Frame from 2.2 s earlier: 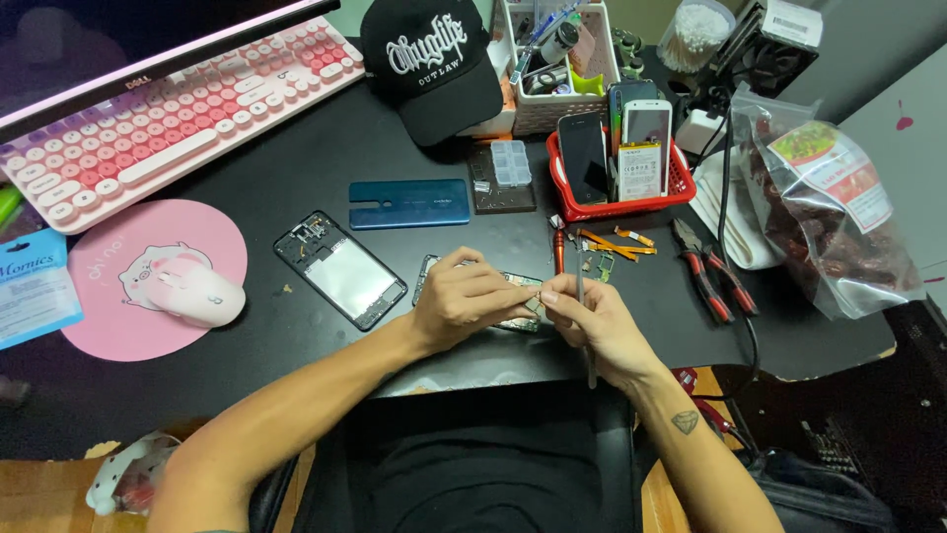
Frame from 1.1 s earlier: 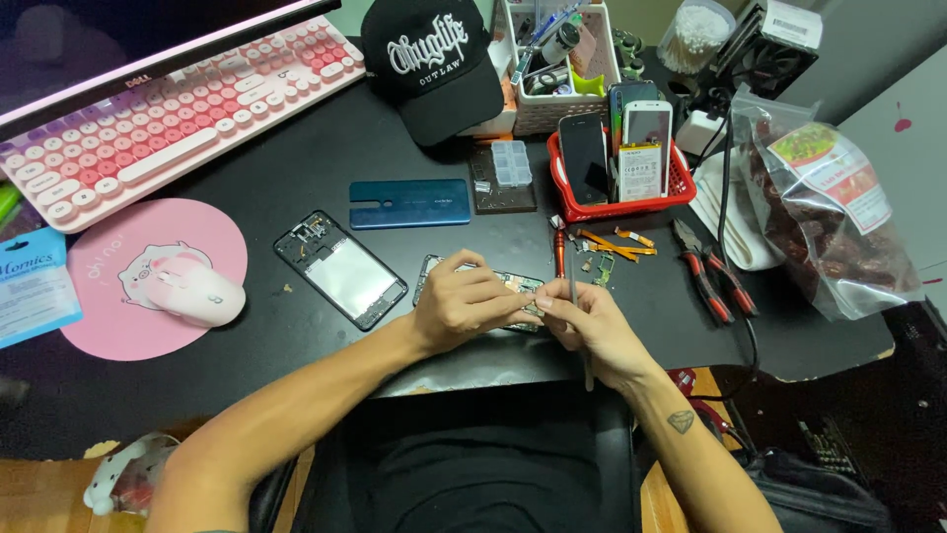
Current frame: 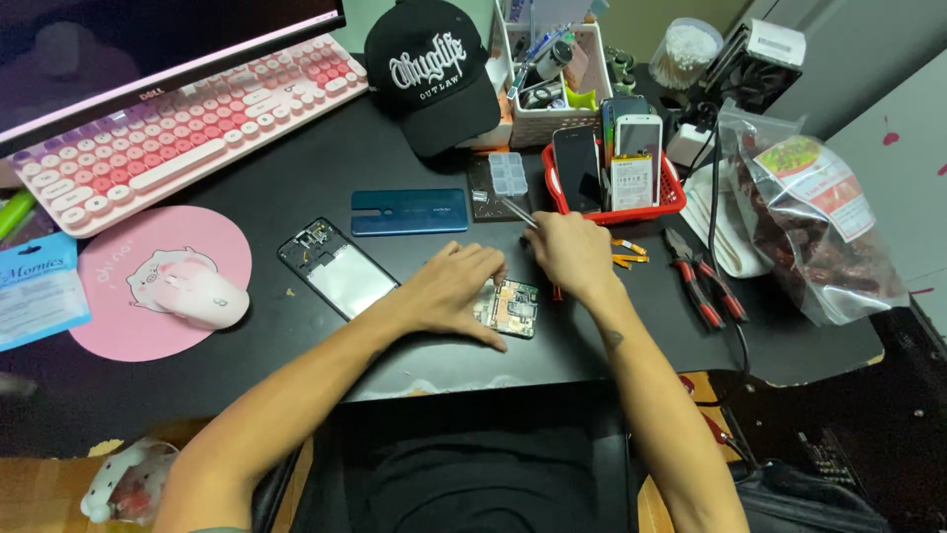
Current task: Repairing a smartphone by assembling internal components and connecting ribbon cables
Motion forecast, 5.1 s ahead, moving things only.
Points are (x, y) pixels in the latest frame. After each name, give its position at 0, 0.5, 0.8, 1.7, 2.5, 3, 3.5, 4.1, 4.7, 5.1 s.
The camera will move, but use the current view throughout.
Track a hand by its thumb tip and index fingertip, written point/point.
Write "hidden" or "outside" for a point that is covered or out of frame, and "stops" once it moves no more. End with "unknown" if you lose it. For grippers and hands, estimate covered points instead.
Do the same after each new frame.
metal tweezers: (533, 222) (551, 232) (561, 293) (573, 295) stops
small phone camera module: (527, 258) (521, 232) stops
left hand: (502, 358)/(495, 285) (507, 339)/(504, 283) (512, 337)/(503, 282) (503, 332)/(505, 279) (506, 334)/(508, 276) (502, 340)/(501, 269) (492, 336)/(508, 255) (494, 339)/(504, 275) (495, 338)/(505, 274) (500, 341)/(503, 282)
right hand: (532, 235)/(539, 240) (538, 246)/(534, 234) (537, 304)/(536, 280) (554, 294)/(528, 275) (553, 296)/(526, 279) (551, 296)/(526, 282) (552, 295)/(528, 284) stops

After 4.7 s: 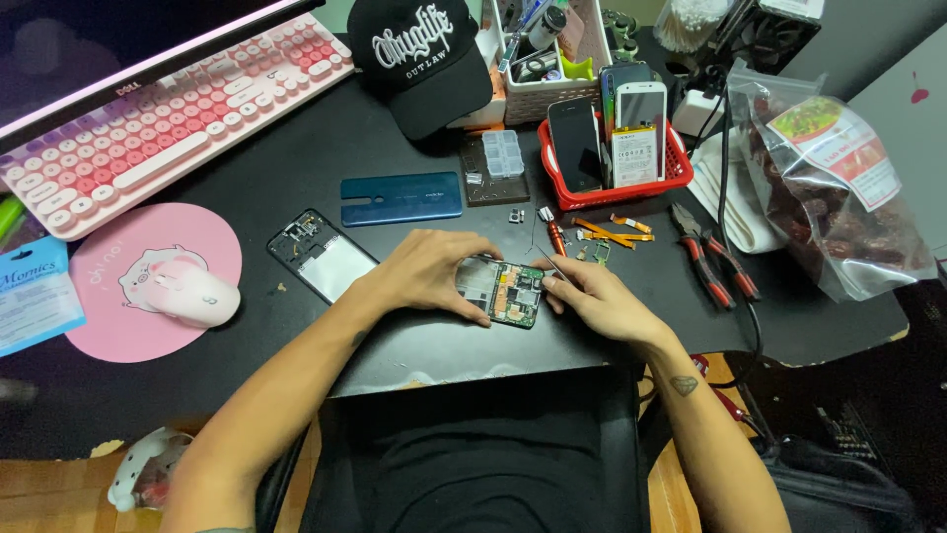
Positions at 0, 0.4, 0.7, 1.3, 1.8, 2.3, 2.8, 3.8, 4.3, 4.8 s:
metal tweezers: (570, 280) (569, 284) (569, 286) (571, 286) (602, 263) (651, 243) (633, 278) (637, 288) stops
small black and silver flex strip: (546, 213) (546, 213) (546, 213) (546, 213) (546, 213) (546, 213) (546, 213) (545, 228) (513, 230) (496, 239)
left hand: (489, 328)/(498, 260) (494, 331)/(497, 269) (495, 335)/(498, 268) (494, 335)/(502, 269) (493, 334)/(500, 268) (492, 335)/(496, 273) (492, 334)/(496, 271) (499, 339)/(495, 274) (504, 257)/(499, 230) (494, 244)/(488, 245)
right hand: (548, 279)/(522, 271) (547, 283)/(525, 276) (538, 307)/(527, 276) (538, 312)/(530, 279) (569, 268)/(554, 253) (651, 255)/(641, 232) (633, 286)/(626, 280) (599, 255)/(594, 247) (597, 232)/(592, 223) (582, 241)/(578, 231)

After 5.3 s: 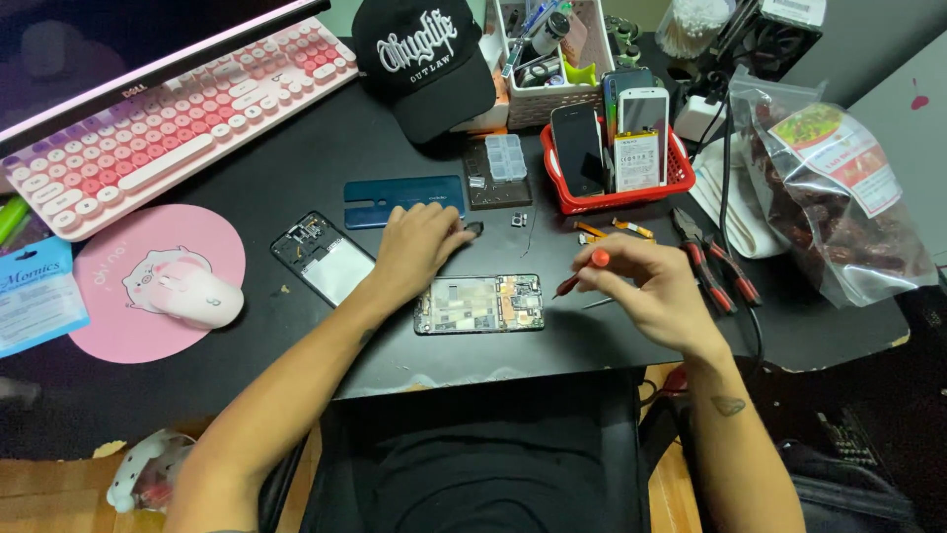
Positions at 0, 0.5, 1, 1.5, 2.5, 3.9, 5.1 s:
red precision screwdriver: (579, 275) (566, 281) (560, 280) (561, 280) (554, 281) (550, 280) (551, 297)
left hand: (471, 235)/(455, 235) (527, 346)/(533, 282) (521, 342)/(519, 284) (520, 343)/(515, 288) (521, 343)/(518, 288) (518, 341)/(511, 281) (520, 342)/(518, 274)
right hand: (578, 275)/(572, 263) (569, 275)/(561, 267) (563, 274)/(557, 268) (563, 273)/(557, 266) (542, 291)/(534, 256) (545, 287)/(538, 277) (537, 333)/(543, 308)

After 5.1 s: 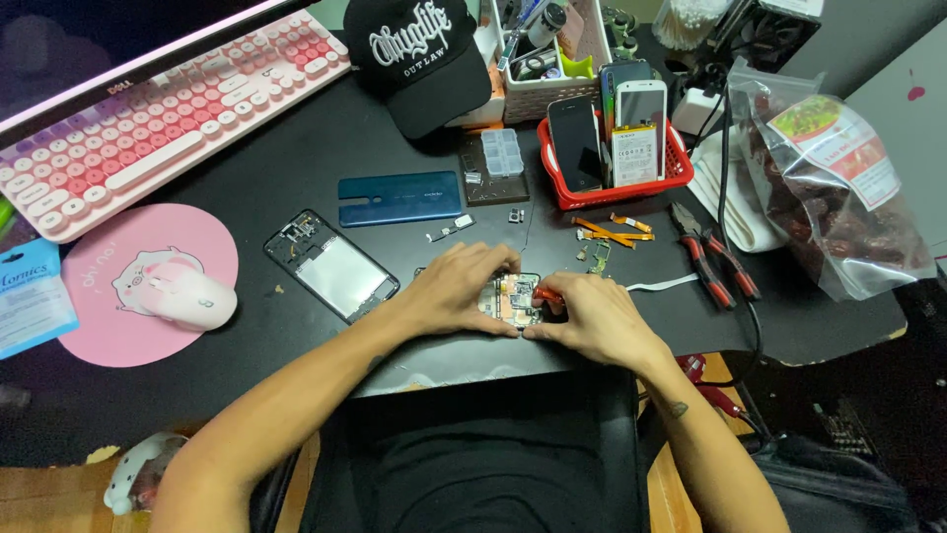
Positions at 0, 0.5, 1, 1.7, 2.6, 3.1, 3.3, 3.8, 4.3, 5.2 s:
red precision screwdriver: (549, 295) (545, 299) (541, 301) (542, 307) (547, 300) (546, 245) (567, 248) (562, 248) (559, 250) (542, 263)
left hand: (518, 341)/(515, 272) (519, 340)/(516, 271) (514, 336)/(521, 268) (498, 339)/(520, 271) (498, 340)/(515, 264) (510, 337)/(520, 264) stops
right hand: (535, 331)/(541, 306) (532, 334)/(543, 310) (531, 332)/(542, 304) (532, 329)/(542, 308) (535, 336)/(543, 309) (546, 255)/(536, 253) (571, 235)/(571, 228) (571, 236)/(569, 232) (572, 234)/(569, 230) (535, 261)/(543, 255)

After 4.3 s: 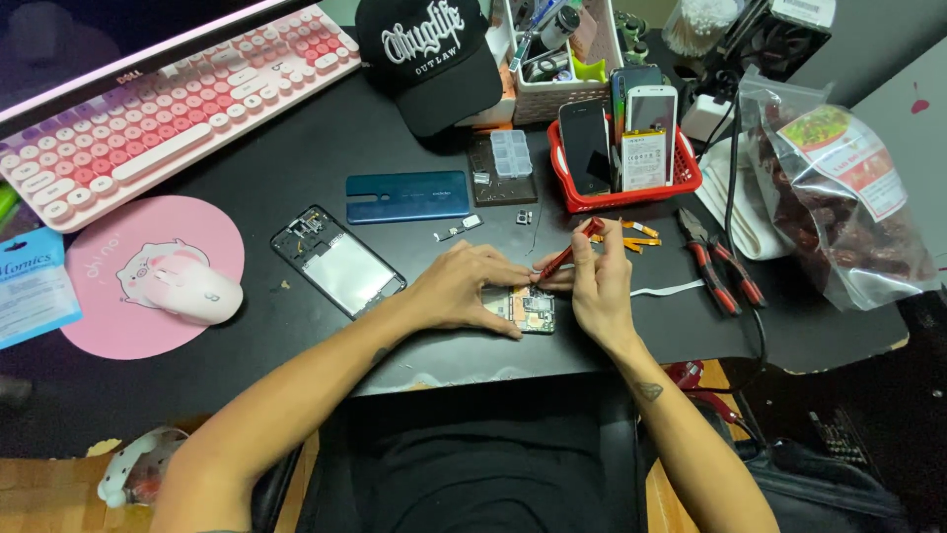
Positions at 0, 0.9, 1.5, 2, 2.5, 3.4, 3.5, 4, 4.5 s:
red precision screwdriver: (568, 252) (551, 264) (551, 260) (548, 259) (545, 255) (552, 260) (551, 263) (554, 263) (551, 272)
left hand: (521, 339)/(531, 283) (523, 343)/(531, 284) (521, 347)/(537, 257) (518, 343)/(535, 255) (519, 344)/(536, 252) (519, 341)/(538, 246) stops
right hand: (582, 236)/(579, 232) (545, 263)/(553, 256) (551, 264)/(556, 218) (540, 267)/(541, 216) (539, 274)/(539, 218) (531, 269)/(545, 226) (543, 259)/(547, 221) (543, 261)/(546, 212) (548, 264)/(534, 211)

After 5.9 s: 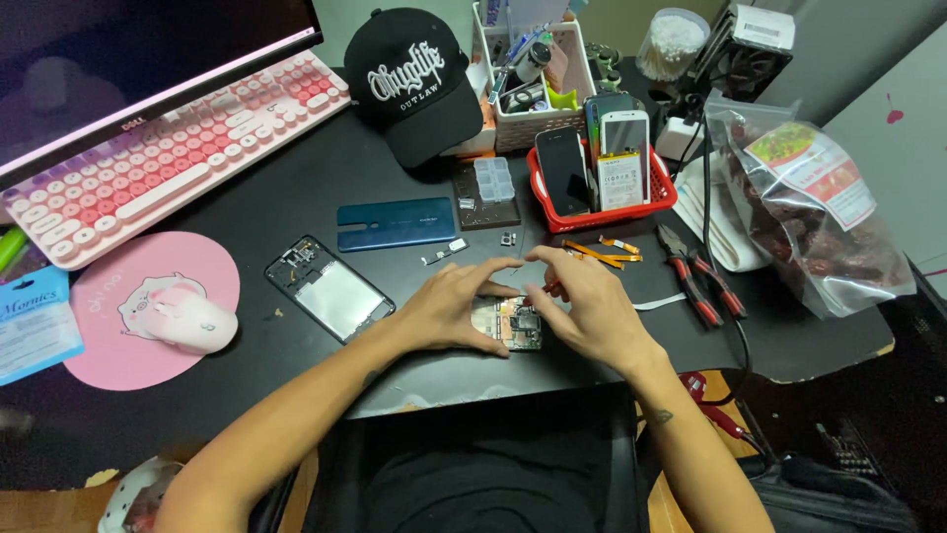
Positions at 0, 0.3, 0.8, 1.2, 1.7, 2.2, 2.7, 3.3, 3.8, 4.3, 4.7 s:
red precision screwdriver: (549, 287) (548, 289) (545, 289) (553, 294) (556, 292) (616, 263) hidden hidden hidden (551, 304) (551, 300)
left hand: (508, 360)/(522, 262) (507, 360)/(522, 261) (507, 360)/(521, 262) (507, 358)/(522, 262) (507, 359)/(523, 262) (508, 358)/(522, 260) (509, 357)/(520, 260) (510, 357)/(520, 259) (498, 349)/(517, 258) (503, 352)/(511, 270) (499, 357)/(476, 306)
right hand: (533, 286)/(527, 255) (538, 288)/(529, 258) (539, 297)/(528, 259) (547, 288)/(536, 260) (553, 288)/(546, 248) (606, 257)/(600, 233) (534, 319)/(542, 322) (530, 317)/(536, 313) (540, 315)/(534, 313) (525, 301)/(529, 300) (524, 296)/(526, 296)

